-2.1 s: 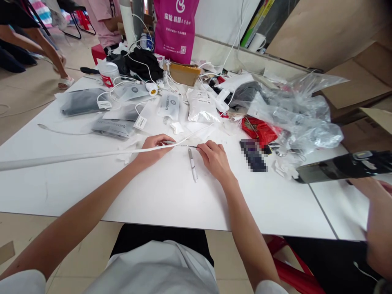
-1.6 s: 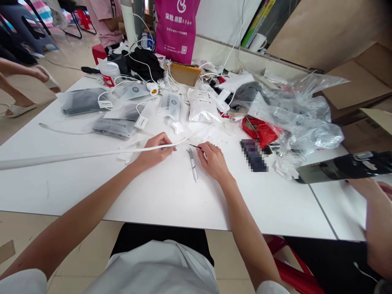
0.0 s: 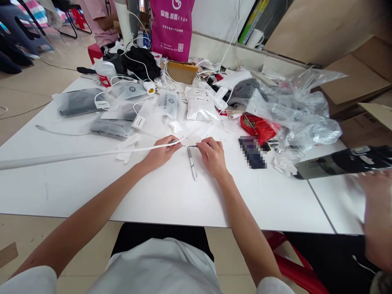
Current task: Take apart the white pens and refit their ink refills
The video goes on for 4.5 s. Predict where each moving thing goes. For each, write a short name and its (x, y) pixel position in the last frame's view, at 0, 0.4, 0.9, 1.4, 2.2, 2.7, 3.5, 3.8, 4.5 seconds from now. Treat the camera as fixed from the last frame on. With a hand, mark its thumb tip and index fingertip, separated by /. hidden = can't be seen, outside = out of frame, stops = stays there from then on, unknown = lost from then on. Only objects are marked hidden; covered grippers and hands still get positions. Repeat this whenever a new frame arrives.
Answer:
white pen: hidden hidden hidden hidden hidden (193, 151) (198, 145) (199, 144) (201, 142)
grey pen cap: (172, 147) (172, 147) (172, 147) (171, 148) (171, 149) (176, 153) (175, 154) hidden hidden
thin black ink refill: (192, 146) (191, 146) (188, 148) (188, 148) (188, 146) (184, 152) hidden hidden hidden
left hand: (183, 145)/(179, 148) (183, 146)/(179, 148) (183, 147)/(179, 150) (183, 146)/(178, 149) (181, 146)/(183, 146) (185, 154)/(188, 152) (190, 152)/(191, 153) (189, 152)/(191, 152) (192, 154)/(191, 156)
right hand: (200, 146)/(196, 146) (200, 147)/(195, 146) (198, 148)/(193, 148) (193, 150)/(191, 149) (194, 148)/(192, 147) (192, 154)/(183, 147) (194, 149)/(199, 139) (196, 148)/(206, 140) (198, 146)/(206, 136)

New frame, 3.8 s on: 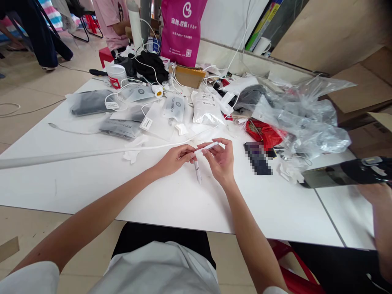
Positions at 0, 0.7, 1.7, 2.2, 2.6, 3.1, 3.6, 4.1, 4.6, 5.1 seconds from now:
white pen: (206, 147) (209, 145) (210, 144) (210, 145) (209, 145) (213, 144) (208, 147) (225, 140) (221, 146) (218, 147)
right hand: (204, 151)/(213, 143) (205, 149)/(214, 139) (210, 145)/(219, 139) (210, 147)/(218, 139) (208, 148)/(216, 139) (212, 147)/(220, 139) (207, 149)/(215, 140) (225, 140)/(232, 135) (211, 143)/(210, 149) (208, 147)/(206, 148)

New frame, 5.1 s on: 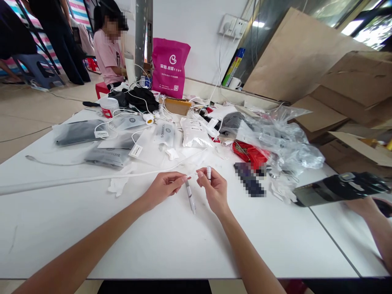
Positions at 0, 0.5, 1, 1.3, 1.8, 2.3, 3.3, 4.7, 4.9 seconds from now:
white pen: (209, 173) (200, 177) (203, 172) (202, 176) (191, 177) (189, 179) hidden (197, 176) (198, 175)
left hand: (189, 178)/(190, 184) (191, 180)/(191, 186) (186, 173)/(189, 175) (186, 174)/(190, 175) (184, 171)/(186, 171) (185, 173)/(185, 172) (189, 175)/(190, 177) (192, 186)/(189, 187) (192, 182)/(190, 186)
right hand: (198, 173)/(197, 174) (190, 178)/(190, 179) (201, 173)/(192, 170) (196, 177)/(193, 175) (190, 180)/(187, 178) (188, 180)/(188, 178) unknown

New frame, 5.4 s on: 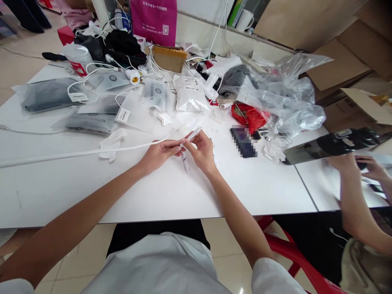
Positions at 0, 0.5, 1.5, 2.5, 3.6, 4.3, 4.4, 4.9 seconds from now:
white pen: (191, 137) (190, 133) (195, 138) (196, 135) (230, 131) (217, 162) (216, 158) hidden
white pen: (185, 162) (185, 162) (185, 162) (185, 162) (185, 162) (178, 149) (182, 151) (180, 141)
grey pen cap: hidden hidden hidden (182, 142) (211, 137) (213, 143) (213, 143) hidden
grey pen cap: (178, 152) (178, 152) (178, 152) (178, 152) (178, 152) (175, 137) (169, 138) (161, 139)
left hand: (184, 148)/(185, 144) (180, 145)/(181, 141) (183, 150)/(181, 144) (181, 143)/(179, 151) (184, 164)/(186, 163) (182, 146)/(182, 147) (182, 146)/(181, 146) (177, 141)/(174, 142)
right hand: (182, 141)/(188, 142) (185, 140)/(186, 134) (185, 142)/(188, 134) (195, 132)/(196, 132) (259, 120)/(237, 134) (213, 163)/(211, 157) (213, 162)/(211, 157) (192, 145)/(190, 142)

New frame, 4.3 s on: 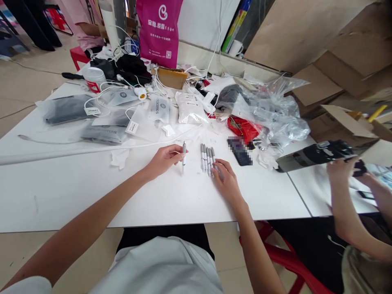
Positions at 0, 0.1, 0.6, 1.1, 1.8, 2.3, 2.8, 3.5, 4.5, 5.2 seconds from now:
white pen: (217, 169) (217, 165) hidden hidden hidden hidden (217, 157) stops
white pen: (184, 157) (187, 159) (185, 151) (191, 147) (222, 146) (213, 150) (195, 144) (191, 151) (184, 153) (194, 152)
grey pen cap: (184, 147) (181, 148) (174, 147) (177, 147) (168, 153) (172, 156) (179, 145) (171, 147) (169, 156) (167, 151)
left hand: (187, 155)/(187, 155) (187, 154)/(186, 155) (184, 150)/(180, 151) (178, 148)/(175, 151) (180, 148)/(179, 155) (188, 159)/(185, 154) (176, 144)/(174, 153) (181, 149)/(178, 148) (180, 153)/(179, 155) (175, 149)/(175, 151)
right hand: (214, 170)/(212, 165) (214, 169)/(212, 164) (196, 153)/(194, 151) (189, 147)/(191, 146) (232, 135)/(227, 149) (233, 133)/(222, 149) (196, 138)/(191, 143) (186, 151)/(185, 149) (182, 155)/(181, 155) (189, 150)/(187, 150)

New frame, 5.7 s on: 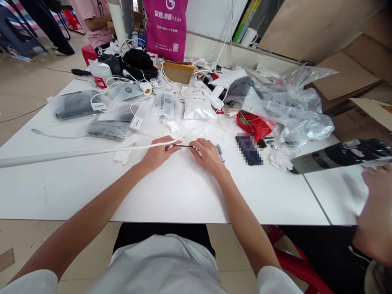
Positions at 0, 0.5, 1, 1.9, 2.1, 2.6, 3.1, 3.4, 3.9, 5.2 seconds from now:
white pen: (198, 150) (207, 146) (203, 149) (200, 150) (200, 150) (189, 152) (194, 145) (207, 135) (207, 137) (200, 152)
thin black ink refill: (184, 146) (193, 138) (189, 142) (187, 145) (188, 146) (182, 149) hidden hidden hidden hidden
left hand: (181, 147)/(181, 143) (176, 142)/(181, 139) (175, 145)/(180, 142) (179, 148)/(180, 145) (181, 149)/(181, 145) (184, 151)/(186, 149) (183, 151)/(188, 149) (184, 143)/(186, 145) (184, 145)/(184, 147) (153, 148)/(149, 146)
right hand: (192, 148)/(189, 147) (200, 142)/(197, 142) (196, 145)/(194, 145) (193, 147)/(191, 147) (193, 147)/(191, 148) (185, 153)/(182, 150) (189, 148)/(194, 142) (205, 134)/(211, 131) (207, 132)/(211, 130) (190, 147)/(195, 158)

